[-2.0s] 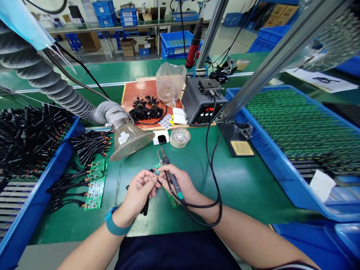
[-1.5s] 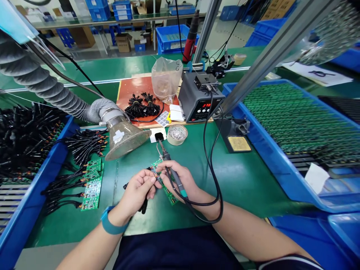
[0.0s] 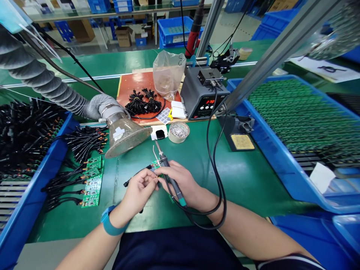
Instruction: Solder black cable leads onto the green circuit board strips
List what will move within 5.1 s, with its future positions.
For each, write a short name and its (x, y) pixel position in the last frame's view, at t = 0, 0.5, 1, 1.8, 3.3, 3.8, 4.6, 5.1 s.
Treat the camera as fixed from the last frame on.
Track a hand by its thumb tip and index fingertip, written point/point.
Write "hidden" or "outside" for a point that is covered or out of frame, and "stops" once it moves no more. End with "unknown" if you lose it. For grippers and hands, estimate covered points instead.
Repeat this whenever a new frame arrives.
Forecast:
soldering iron: (172, 181) (172, 177) (191, 175) (205, 187) (221, 181) (219, 182) (225, 218) (198, 213)
black cable lead: (145, 195) (147, 186) (143, 178) (143, 180) (142, 184) stops
thin silver solder wire: (28, 96) (28, 96) (28, 96) (28, 96) (57, 94) (96, 101) (91, 154) (88, 157)
left hand: (162, 178)/(157, 181) (162, 179)/(156, 177) (155, 176)/(155, 177) (155, 178)/(154, 181) (130, 94)/(117, 99) (133, 100)/(141, 91) (154, 187)/(157, 189) (149, 177)/(153, 179)
right hand: (161, 178)/(155, 175) (162, 176)/(156, 171) (175, 169)/(169, 152) (184, 175)/(182, 171) (204, 168)/(202, 160) (201, 166)/(201, 159) (202, 198)/(199, 191) (178, 195)/(176, 190)

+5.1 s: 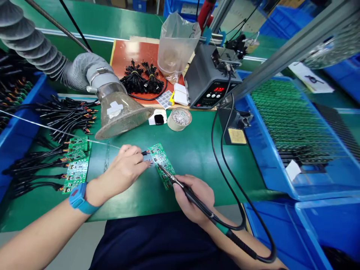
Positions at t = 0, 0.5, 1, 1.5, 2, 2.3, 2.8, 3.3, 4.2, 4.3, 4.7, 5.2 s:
soldering iron: (198, 202) (188, 198) (187, 200) (186, 199) (214, 167) (220, 167) (220, 174) (202, 194) (190, 193) (190, 194) (191, 194) (189, 190)
thin silver solder wire: (70, 135) (74, 131) (71, 131) (68, 131) (43, 24) (79, 16) (91, 64) stops
left hand: (146, 164)/(149, 166) (150, 159)/(151, 163) (150, 158)/(146, 165) (149, 159)/(147, 163) (200, 34)/(176, 55) (198, 62)/(191, 64) (149, 164)/(149, 163) (149, 164)/(149, 167) stops
right hand: (177, 184)/(176, 179) (169, 181)/(168, 176) (169, 182)/(168, 176) (169, 182)/(168, 175) (200, 155)/(202, 149) (207, 154)/(208, 148) (204, 161)/(205, 154) (181, 179)/(179, 176) (171, 177)/(169, 171) stops

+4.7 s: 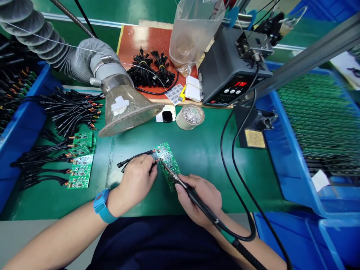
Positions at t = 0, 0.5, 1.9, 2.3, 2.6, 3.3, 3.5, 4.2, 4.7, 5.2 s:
soldering iron: (200, 203) (198, 199) (196, 200) (200, 200) (198, 199) (198, 197) (198, 197) (200, 197) (204, 191) (202, 190)
right hand: (178, 184)/(178, 177) (177, 181)/(177, 176) (174, 181)/(174, 175) (178, 181)/(177, 175) (176, 180)/(175, 174) (174, 177)/(174, 173) (174, 177)/(173, 172) (175, 176)/(174, 173) (179, 172)/(177, 170) (177, 171)/(175, 169)

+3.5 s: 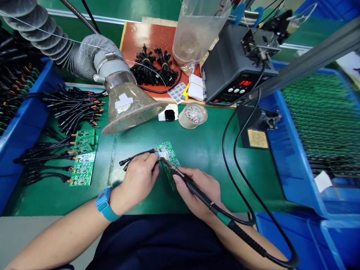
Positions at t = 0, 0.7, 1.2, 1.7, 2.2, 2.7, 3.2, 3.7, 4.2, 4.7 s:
soldering iron: (201, 196) (203, 196) (207, 190) (205, 189) (205, 185) (203, 186) (217, 176) (219, 171) (209, 174) (204, 180)
left hand: (155, 164)/(157, 166) (155, 164)/(156, 165) (155, 164)/(157, 165) (155, 163)/(157, 165) (155, 163)/(157, 164) (155, 163)/(158, 163) (156, 163)/(158, 164) (153, 166)/(161, 157) stops
right hand: (176, 175)/(176, 171) (178, 174)/(177, 171) (182, 171)/(180, 168) (180, 170)/(178, 168) (179, 168)/(177, 167) (179, 168)/(177, 168) (188, 161)/(186, 162) (189, 157)/(188, 161) (184, 161)/(181, 163) (180, 165)/(177, 167)

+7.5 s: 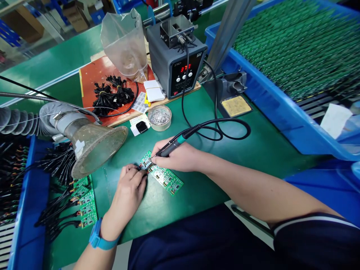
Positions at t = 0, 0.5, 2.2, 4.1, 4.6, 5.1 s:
soldering iron: (170, 147) (171, 147) hidden (179, 166) (169, 180) (166, 178)
black cable lead: (137, 176) (137, 177) (103, 198) stops
black cable lead: hidden hidden hidden (155, 187) (150, 192) (149, 197)
left hand: (146, 176)/(150, 173) (146, 177)/(149, 173) (72, 169)/(73, 167) unknown

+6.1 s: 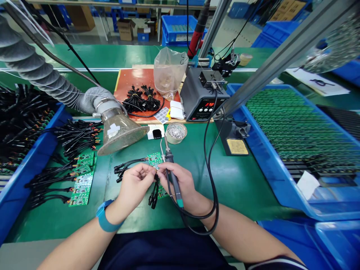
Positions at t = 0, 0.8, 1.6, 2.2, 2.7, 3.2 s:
soldering iron: (173, 178) (170, 180) (174, 175) (173, 173) (171, 173) (202, 187)
black cable lead: (155, 191) (153, 190) (143, 181) (142, 191) (141, 187) (139, 180)
left hand: (157, 171)/(156, 173) (156, 173)/(155, 174) (154, 177)/(155, 178) (157, 173)/(152, 171) (154, 174)/(150, 172) (148, 179)/(148, 177)
right hand: (161, 171)/(158, 167) (159, 173)/(154, 169) (157, 174)/(159, 165) (159, 173)/(158, 165) (157, 173)/(157, 165) (192, 187)/(185, 160)

